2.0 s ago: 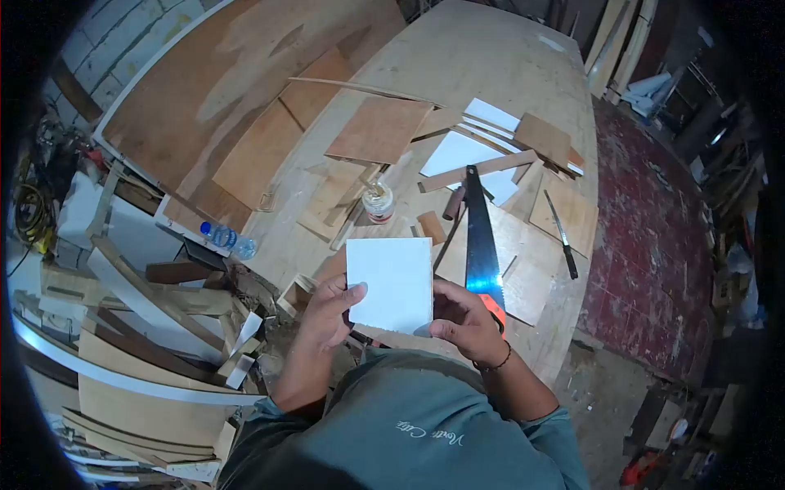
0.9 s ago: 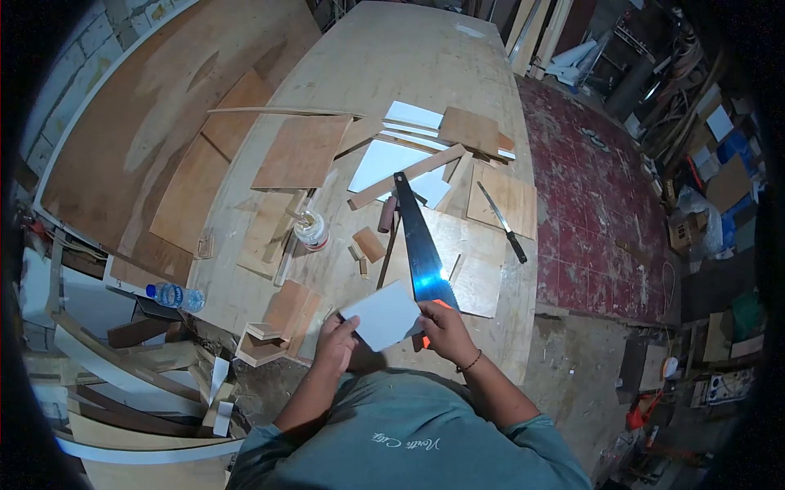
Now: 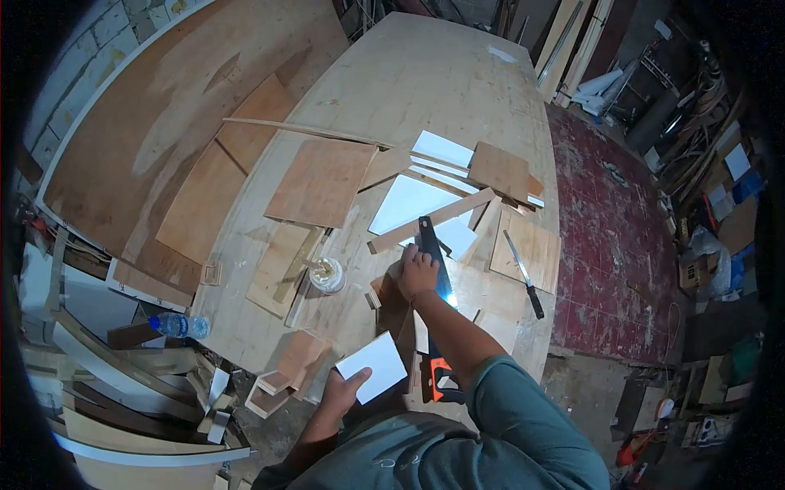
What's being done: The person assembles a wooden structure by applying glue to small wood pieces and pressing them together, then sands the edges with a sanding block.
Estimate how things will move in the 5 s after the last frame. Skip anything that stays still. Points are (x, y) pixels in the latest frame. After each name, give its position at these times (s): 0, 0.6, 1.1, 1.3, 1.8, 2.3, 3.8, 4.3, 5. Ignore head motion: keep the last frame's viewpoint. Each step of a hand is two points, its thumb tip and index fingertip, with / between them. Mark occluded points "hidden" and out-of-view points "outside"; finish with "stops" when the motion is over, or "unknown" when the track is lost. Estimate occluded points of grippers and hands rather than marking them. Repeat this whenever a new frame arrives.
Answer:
small square white-faced plywood panel: (373, 367) (416, 368) (425, 414) (418, 411) (441, 417) (456, 413) (495, 396) (484, 431) (471, 416)
metal file with black handle: (524, 274) (524, 274) (524, 274) (524, 274) (524, 274) (524, 274) (488, 386) (457, 386) (487, 391)
left hand: (367, 368)/(366, 360) (411, 376)/(410, 367) (423, 417)/(430, 406) (416, 420)/(419, 409) (435, 423)/(435, 415) (453, 422)/(448, 414) (490, 404)/(494, 396) (469, 433)/(484, 428) (466, 426)/(470, 414)
right hand: (399, 271)/(414, 247) (444, 369)/(444, 348) (448, 408)/(452, 397) (441, 408)/(440, 400) (473, 408)/(478, 392) (486, 400)/(480, 399) (518, 414)/(530, 400) (509, 438)/(513, 428) (515, 410)/(515, 403)

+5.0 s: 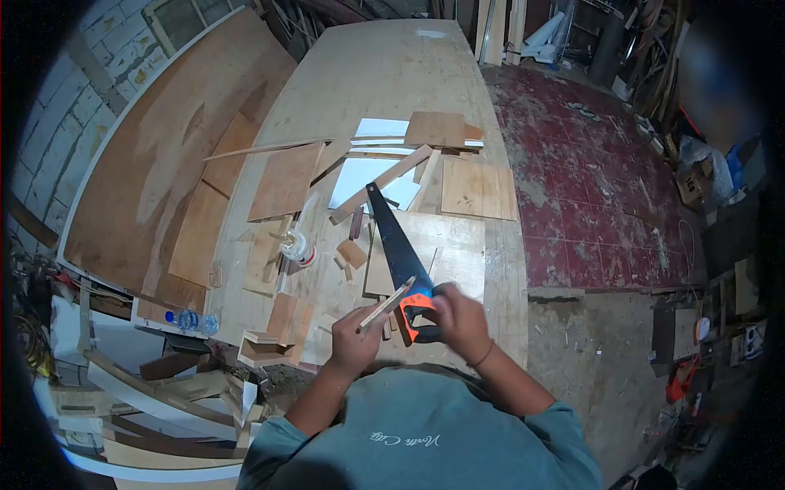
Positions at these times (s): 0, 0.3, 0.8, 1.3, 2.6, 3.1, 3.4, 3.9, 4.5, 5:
small square white-faced plywood panel: (385, 305) (373, 312) (366, 329) (361, 332) (392, 229) (390, 270) (407, 279) (401, 308) (420, 258) (415, 260)
rectangular white-faced plywood panel: (400, 194) (400, 194) (400, 194) (400, 194) (400, 194) (400, 194) (400, 194) (411, 192) (442, 199) (339, 303)
metal file with black handle: (423, 298) (436, 272) (432, 252) stops
left hand: (384, 316)/(384, 303) (372, 322)/(370, 311) (354, 322)/(357, 311) (354, 328)/(353, 323) (350, 326)/(355, 328) (380, 278)/(378, 270) (397, 286)/(398, 282) (392, 312)/(393, 308) (393, 258)/(385, 268) (315, 286)/(316, 277)
right hand: (435, 298)/(439, 295) (444, 282)/(450, 282) (405, 274)/(400, 265) (366, 297)/(366, 304) (414, 210)/(412, 218) (430, 216)/(419, 226) (406, 201)/(416, 189) (423, 201)/(424, 203) (465, 214)/(460, 212) (364, 280)/(358, 280)

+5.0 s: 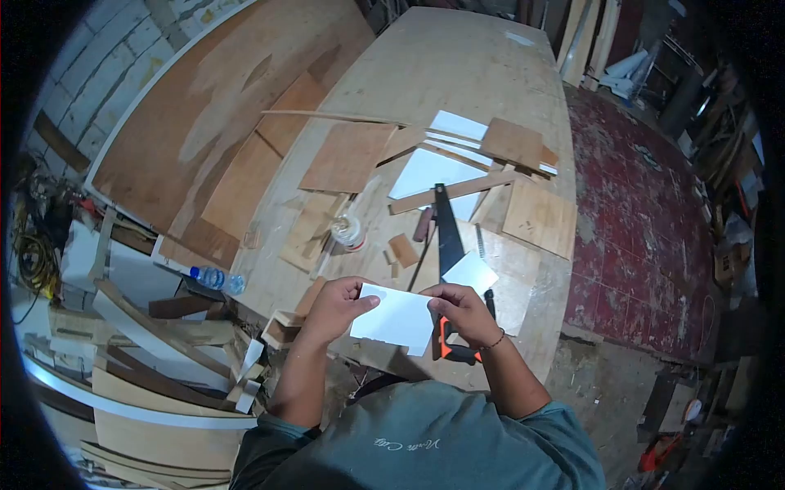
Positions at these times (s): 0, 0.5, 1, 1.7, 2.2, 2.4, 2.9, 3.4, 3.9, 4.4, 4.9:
rectangular white-faced plywood panel: (394, 317) (284, 286) (295, 287) (296, 287) (288, 285) (291, 290) stops
left hand: (376, 297)/(377, 286) (274, 274)/(272, 270) (294, 277)/(290, 269) (292, 278)/(290, 268) (283, 280)/(281, 265) (286, 287)/(284, 271) (287, 291)/(283, 276) (287, 286)/(283, 274) (290, 276)/(286, 275) stops
right hand: (429, 303)/(421, 299) (390, 292)/(383, 289) (431, 305)/(425, 301) stops

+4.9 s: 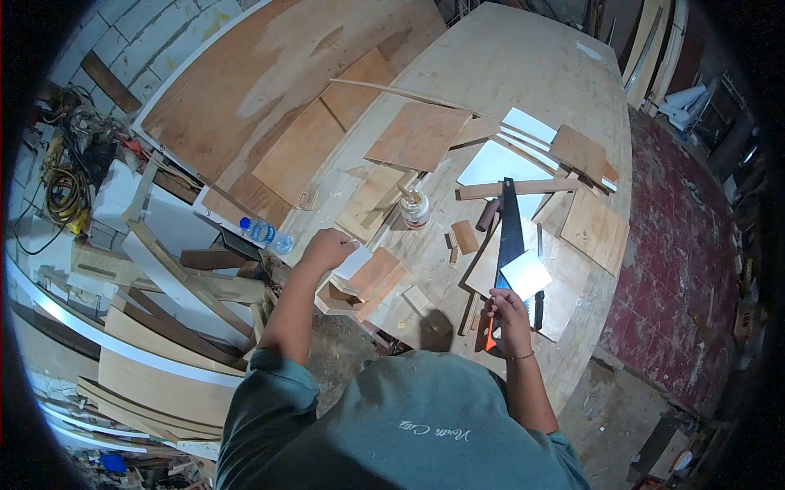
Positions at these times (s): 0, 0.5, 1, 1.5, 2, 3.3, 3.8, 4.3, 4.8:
flat narrow wooden block: (426, 309) (426, 309) (426, 309) (426, 309) (426, 309) (390, 234) stops
right hand: (498, 296)/(492, 293) (497, 302)/(491, 298) (498, 305)/(491, 302) (497, 304)/(490, 299) (460, 318)/(469, 299) (391, 251)/(391, 240) stops

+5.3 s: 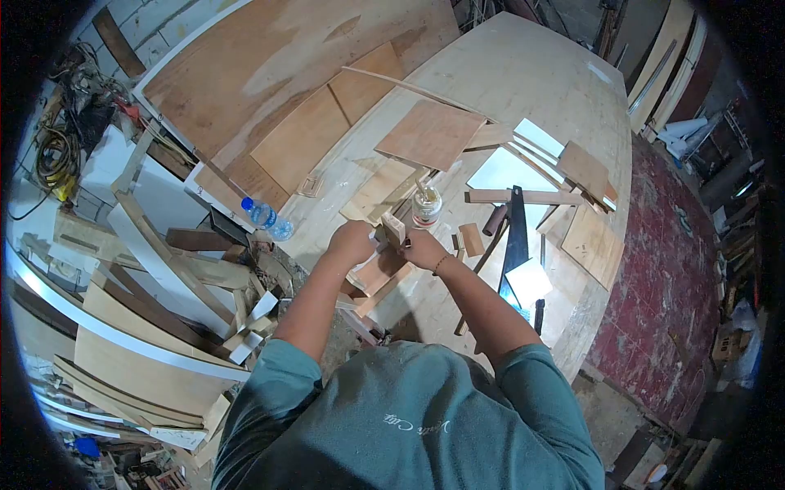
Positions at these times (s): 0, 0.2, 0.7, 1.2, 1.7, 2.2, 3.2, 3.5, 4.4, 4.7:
flat narrow wooden block: (394, 229) (393, 230) (393, 229) (395, 232) (397, 228) (406, 235) (435, 290) (438, 296) stops
right hand: (401, 251)/(404, 239) (404, 249)/(402, 237) (403, 249)/(401, 236) (400, 250)/(403, 242) (404, 247)/(407, 239) (420, 251)/(428, 246) (443, 310)/(450, 299) (444, 315)/(452, 297) (447, 321)/(454, 298) (449, 324)/(455, 301)

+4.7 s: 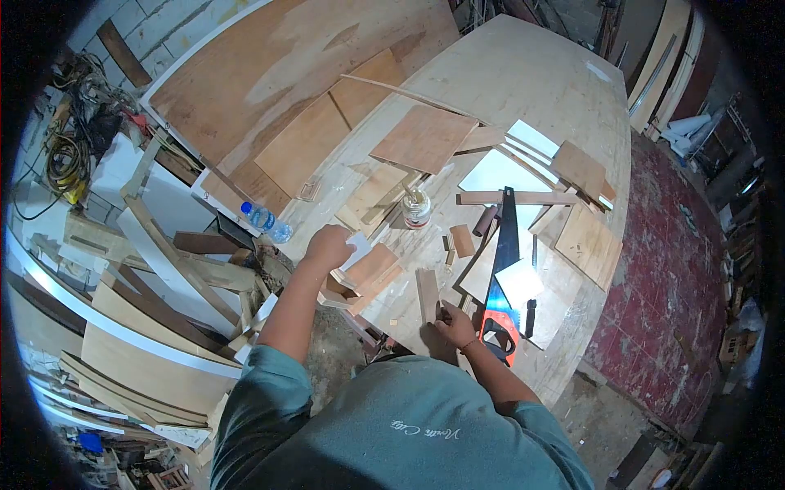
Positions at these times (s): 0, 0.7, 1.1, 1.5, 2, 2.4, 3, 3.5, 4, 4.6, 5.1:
rectangular white-faced plywood panel: (355, 250) (356, 250) (357, 251) (356, 251) (354, 250) (354, 249) (396, 255) (446, 295) (455, 309) (455, 322) (504, 352)
left hand: (353, 251)/(346, 245) (356, 251)/(349, 242) (355, 253)/(348, 245) (354, 256)/(348, 248) (350, 254)/(346, 245) (350, 251)/(344, 242) (371, 257)/(378, 249) (442, 314)/(445, 287) (451, 325)/(460, 306) (454, 340)/(460, 318) (499, 366)/(500, 341)
right hand: (437, 323)/(444, 301) (439, 323)/(444, 303) (440, 323)/(445, 304) (441, 323)/(444, 304) (443, 323)/(445, 305) (443, 321)/(445, 304) (444, 302)/(453, 274) (486, 327)/(481, 314) (490, 345)/(485, 347) (512, 338)/(519, 324) (542, 332)/(542, 335)

